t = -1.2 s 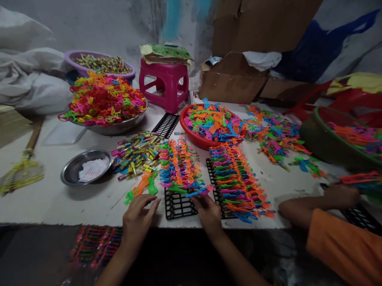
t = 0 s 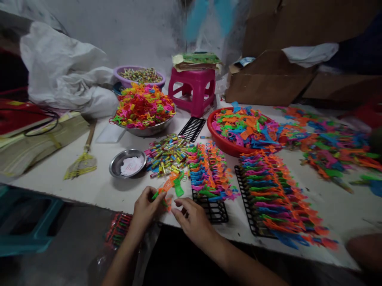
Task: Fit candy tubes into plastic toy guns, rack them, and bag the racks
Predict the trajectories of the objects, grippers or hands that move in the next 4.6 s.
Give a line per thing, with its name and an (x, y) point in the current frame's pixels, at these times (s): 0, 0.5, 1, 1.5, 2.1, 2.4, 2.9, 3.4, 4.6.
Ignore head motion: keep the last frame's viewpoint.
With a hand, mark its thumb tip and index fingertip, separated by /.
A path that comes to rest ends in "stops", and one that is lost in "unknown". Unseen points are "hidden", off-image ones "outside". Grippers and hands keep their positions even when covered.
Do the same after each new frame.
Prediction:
orange toy gun with green plane: (164, 195) (184, 205) (193, 209) (218, 261) (231, 265) (237, 257) (217, 235) (212, 236) (212, 218)
yellow candy tube: hidden hidden (155, 170) (199, 236) (207, 236) (217, 233) (211, 207) (206, 207) (196, 221)
yellow candy tube: hidden hidden hidden (199, 225) (204, 225) (186, 207) (194, 209) (192, 206) (182, 228)
left hand: (166, 191)/(158, 195) (162, 172)/(165, 165) (164, 170)/(165, 164) (201, 226)/(206, 245) (208, 223)/(209, 233) (193, 212)/(191, 208) (199, 212)/(204, 218) (199, 212)/(202, 206) (198, 226)/(200, 218)
right hand: (173, 211)/(170, 204) (188, 208)/(186, 209) (198, 212)/(195, 212) (207, 227)/(203, 221) (217, 233)/(210, 231) (228, 228)/(221, 226) (224, 213)/(220, 207) (222, 214)/(217, 209) (220, 201)/(218, 200)

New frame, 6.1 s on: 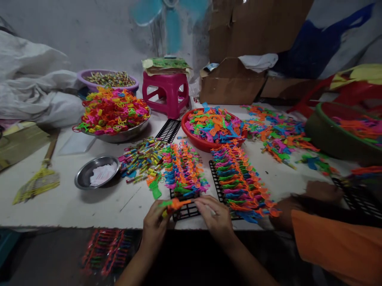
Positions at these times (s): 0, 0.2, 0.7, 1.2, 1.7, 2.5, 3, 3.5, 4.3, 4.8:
black plastic rack of toy guns: (184, 178) (183, 179) (184, 178) (183, 180) (178, 178) (176, 177) (176, 177) (176, 177) (185, 177) (185, 176)
orange toy gun with green plane: (176, 205) (178, 197) (181, 196) (179, 194) (183, 194) stops
green toy gun with orange plane: (154, 186) (154, 186) (154, 186) (154, 186) (155, 187) (141, 204) (155, 204) (170, 204) (173, 205) (181, 210)
yellow candy tube: (165, 213) (170, 208) (173, 205) (173, 202) (154, 182) (129, 208) (143, 216) (163, 224) hidden hidden
left hand: (172, 211)/(175, 204) (175, 205)/(176, 201) (175, 206)/(175, 199) (173, 203)/(177, 201) (150, 187)/(150, 181) (129, 212)/(133, 208) (143, 219)/(153, 207) (163, 233)/(171, 212) (177, 207)/(174, 205) (181, 211)/(180, 207)
right hand: (197, 204)/(192, 201) (202, 203)/(199, 204) (200, 205)/(196, 205) (200, 206)/(196, 206) (179, 223)/(173, 222) (147, 207)/(147, 200) (158, 202)/(163, 199) (172, 204)/(177, 204) (202, 200)/(200, 201) (203, 205)/(199, 203)

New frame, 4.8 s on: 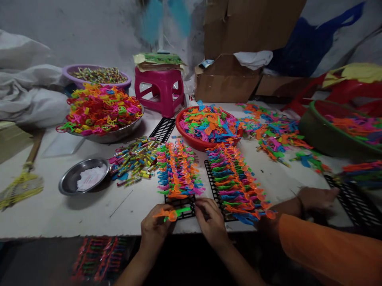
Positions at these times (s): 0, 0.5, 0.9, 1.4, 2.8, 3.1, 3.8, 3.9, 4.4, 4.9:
green toy gun with orange plane: (174, 214) (182, 260) (197, 200) (199, 200) (185, 196) (185, 196) hidden hidden hidden hidden
orange toy gun with green plane: hidden hidden hidden hidden hidden (211, 123) (207, 197) (189, 195) (174, 211) (161, 207)
blue toy gun with pink plane: hidden hidden hidden hidden hidden hidden (178, 212) (164, 211) (143, 222) (124, 201)
green candy tube: hidden hidden hidden hidden hidden (120, 197) (132, 181) (128, 183) hidden hidden
pink candy tube: hidden hidden hidden hidden hidden hidden hidden hidden (120, 211) (105, 205)
left hand: (174, 215)/(174, 211) (187, 249)/(196, 238) (151, 207)/(155, 198) (148, 180)/(148, 171) (121, 195)/(115, 187) (114, 198)/(120, 194) (129, 184)/(126, 181) (118, 186)/(113, 179) (131, 204)/(136, 207) (118, 196)/(116, 198)
right hand: (197, 208)/(193, 206) (187, 250)/(178, 246) (193, 203)/(193, 202) (192, 201)/(193, 201) (212, 123)/(211, 118) (206, 114)/(211, 119) (194, 203)/(198, 189) (181, 201)/(185, 192) (163, 216)/(169, 205) (157, 203)/(161, 200)

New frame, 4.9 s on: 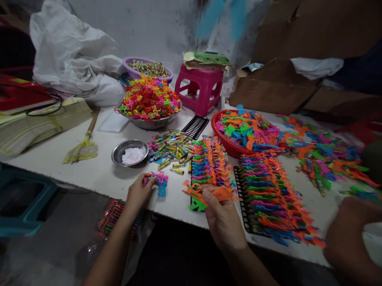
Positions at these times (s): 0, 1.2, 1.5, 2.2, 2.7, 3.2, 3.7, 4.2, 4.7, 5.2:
orange toy gun with green plane: (209, 195) (220, 187) (212, 193) (213, 197) (212, 199) (202, 206) (210, 196) (214, 190) stops
pink candy tube: (146, 180) (175, 205) (178, 204) (176, 203) (180, 210) (178, 210) hidden hidden hidden hidden
left hand: (157, 176)/(154, 177) (188, 203)/(187, 199) (191, 203)/(191, 198) (188, 204)/(190, 201) (194, 209)/(193, 205) (189, 212)/(188, 215) (197, 200)/(200, 196) (197, 198)/(200, 194) (194, 198)/(198, 194) (196, 197)/(199, 194)
right hand: (207, 190)/(207, 189) (211, 198)/(207, 208) (203, 205)/(201, 217) (204, 208)/(206, 224) (203, 211)/(205, 226) (205, 218)/(201, 211) (217, 213)/(212, 211) stops

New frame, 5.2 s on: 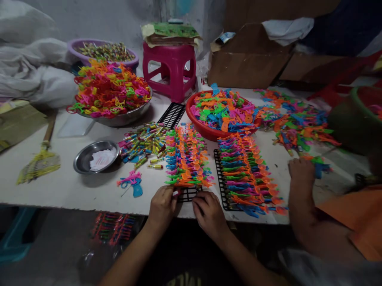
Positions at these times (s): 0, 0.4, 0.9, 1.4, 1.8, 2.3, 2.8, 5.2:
black plastic rack of toy guns: (187, 162) (173, 168) stops
blue toy gun with pink plane: (134, 184) (131, 181) (161, 211) (185, 199) (184, 200) (183, 198) (218, 237) (197, 186)
pink candy tube: hidden hidden (148, 223) (165, 216) (171, 216) (178, 215) hidden hidden
left hand: (174, 190)/(177, 187) (141, 186)/(135, 184) (155, 233)/(158, 225) (167, 221)/(173, 210) (175, 220)/(180, 226) (180, 219)/(185, 222) (200, 235)/(202, 214) (150, 169)/(154, 167)
right hand: (196, 202)/(191, 200) (191, 207)/(185, 204) (168, 211)/(155, 204) (184, 204)/(190, 201) (184, 207)/(188, 205) (187, 205)/(185, 197) (197, 222)/(192, 213) (313, 124)/(314, 118)

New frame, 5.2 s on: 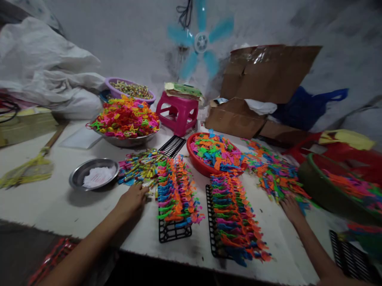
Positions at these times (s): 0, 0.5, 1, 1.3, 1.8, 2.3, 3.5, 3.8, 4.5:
black plastic rack of toy guns: (176, 199) (176, 199) (176, 199) (176, 199) (176, 199) (176, 199) (176, 192) (178, 191) (176, 196)
orange toy gun with green plane: hidden (216, 156) (203, 217) (195, 213) (175, 221) (177, 232) (157, 235) (171, 219) (173, 220)
yellow candy tube: hidden (146, 192) (144, 192) (149, 204) (162, 237) (166, 241) hidden hidden hidden
yellow candy tube with red cap: hidden hidden hidden (137, 206) (150, 232) (154, 242) hidden hidden (129, 221)
left hand: (146, 194)/(149, 192) (140, 189)/(143, 189) (143, 193)/(145, 188) (142, 205)/(145, 208) (160, 232)/(164, 229) (168, 245)/(174, 242) (159, 238)/(158, 241) (167, 227)/(165, 227) (139, 221)/(134, 205)
right hand: (284, 177)/(284, 172) (217, 157)/(220, 154) (211, 232)/(205, 208) (186, 231)/(188, 214) (177, 236)/(184, 208) (180, 245)/(182, 216) (191, 239)/(186, 226) (189, 243)/(183, 230) (228, 157)/(230, 160)

